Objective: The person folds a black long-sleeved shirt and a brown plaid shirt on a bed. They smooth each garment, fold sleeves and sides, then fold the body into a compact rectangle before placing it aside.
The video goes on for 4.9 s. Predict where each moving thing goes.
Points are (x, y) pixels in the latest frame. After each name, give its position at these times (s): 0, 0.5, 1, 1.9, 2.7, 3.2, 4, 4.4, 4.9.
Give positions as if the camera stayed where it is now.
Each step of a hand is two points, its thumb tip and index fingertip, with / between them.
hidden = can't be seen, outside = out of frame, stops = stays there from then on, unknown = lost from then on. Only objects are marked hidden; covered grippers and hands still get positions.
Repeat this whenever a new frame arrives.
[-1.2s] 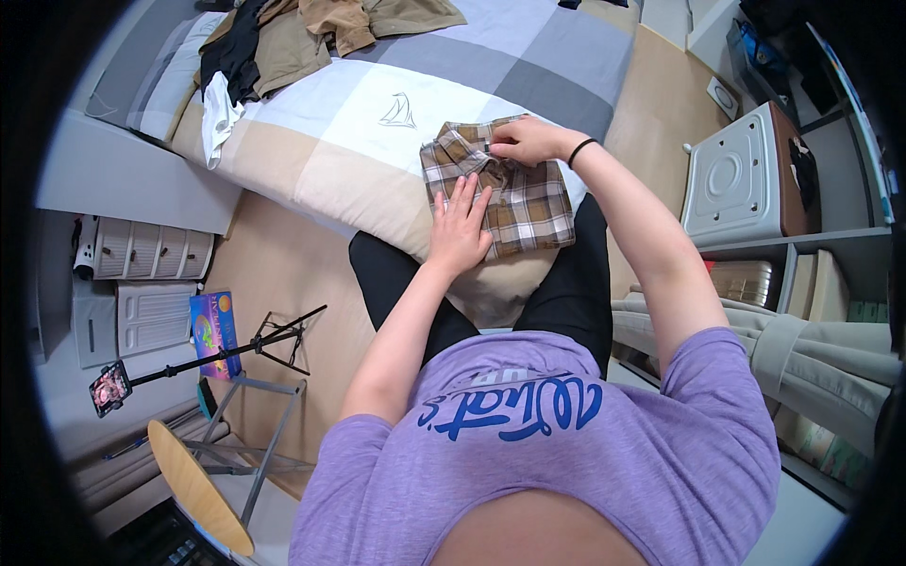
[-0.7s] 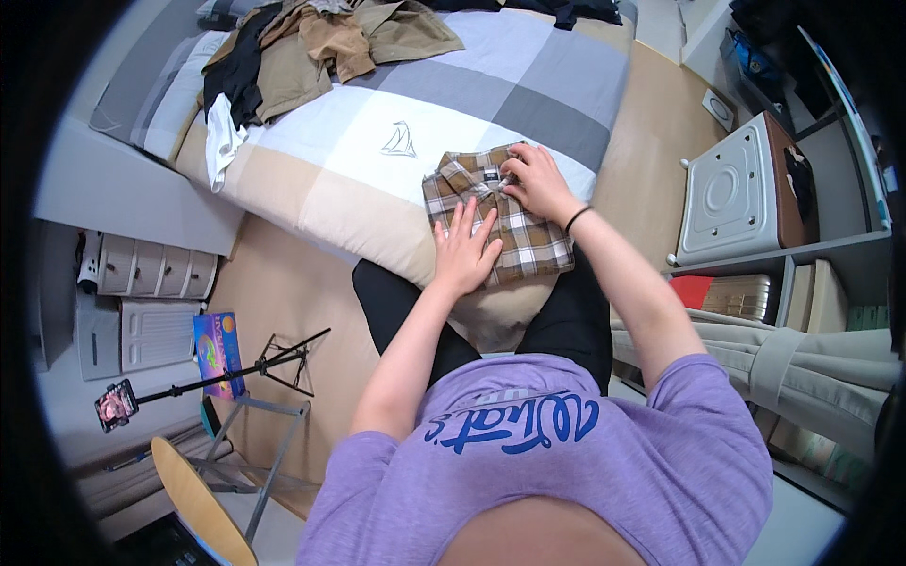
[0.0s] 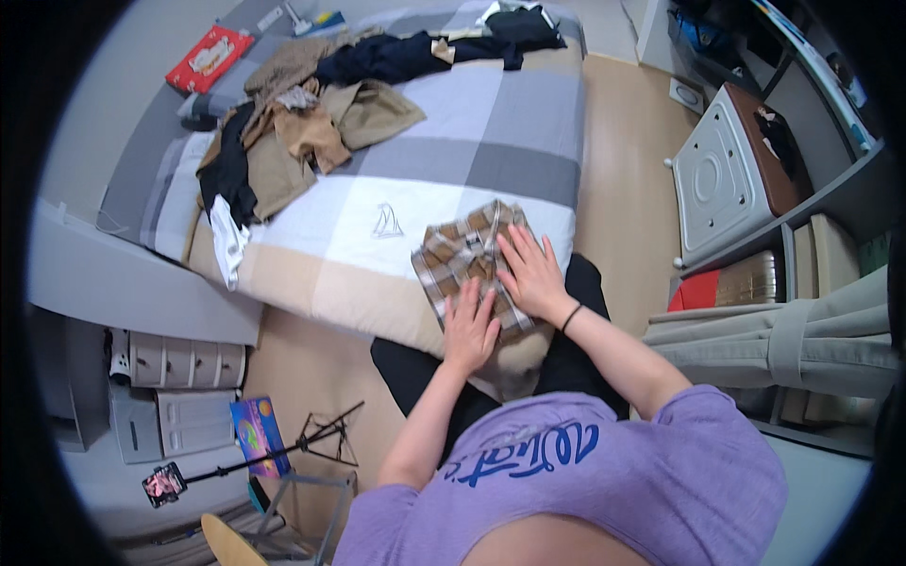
brown plaid shirt: (474, 266) (488, 285) (501, 258) (454, 22) stops
gray checked shirt: (297, 98) (297, 98) (297, 98) (297, 98) (297, 98) (291, 96) (309, 150) (405, 211) (484, 288)
left hand: (495, 319)/(488, 289) (442, 285)/(432, 280) (425, 232)/(419, 228) (423, 243)/(409, 226) (426, 241)/(413, 223) (429, 238)/(418, 222) (369, 219)/(388, 211) (432, 231)/(431, 218) (489, 380)/(496, 381)
right hand: (504, 272)/(506, 239) (516, 257)/(515, 259) (529, 227)/(518, 233) (426, 109)/(427, 112) (367, 97)/(371, 93) (295, 108)/(304, 103) (523, 330)/(553, 337) (619, 421)/(641, 419) (518, 299)/(510, 288)

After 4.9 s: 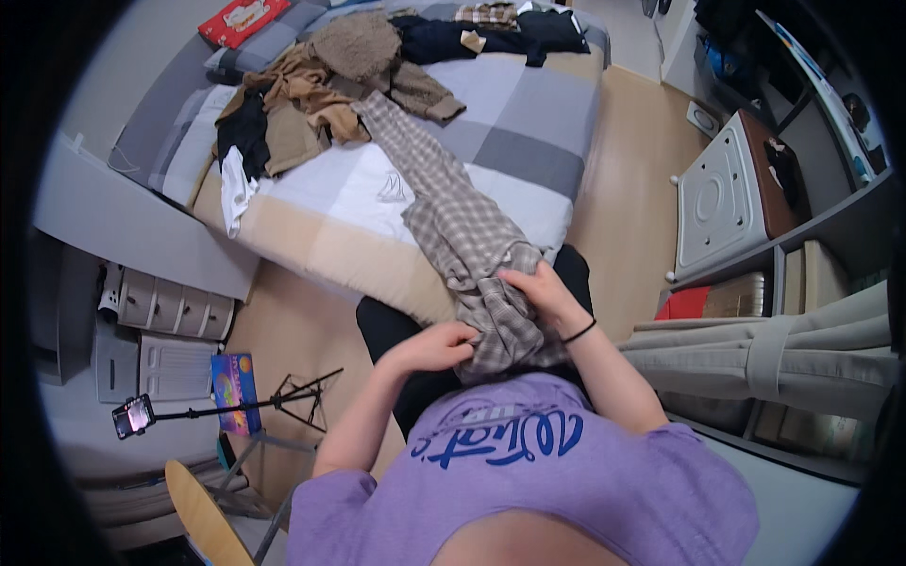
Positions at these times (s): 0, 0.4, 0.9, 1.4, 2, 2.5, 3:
gray checked shirt: (474, 255) (447, 252) (447, 245) (437, 230) (492, 296) (501, 270) (491, 269)
brown cable-knit sweater: (361, 50) (361, 50) (361, 50) (361, 50) (361, 50) (361, 50) (329, 51)
left hand: (467, 347)/(474, 350) (411, 263)/(406, 229) (419, 258)/(428, 232) (302, 188)/(332, 158) (445, 337)/(463, 316) (447, 132)/(450, 146) (260, 80)/(270, 76)
right hand: (505, 271)/(499, 262) (494, 326)/(490, 317) (497, 315)/(484, 301) (585, 152)/(550, 130) (616, 166)/(589, 166) (496, 266)/(509, 259) (499, 273)/(510, 256)

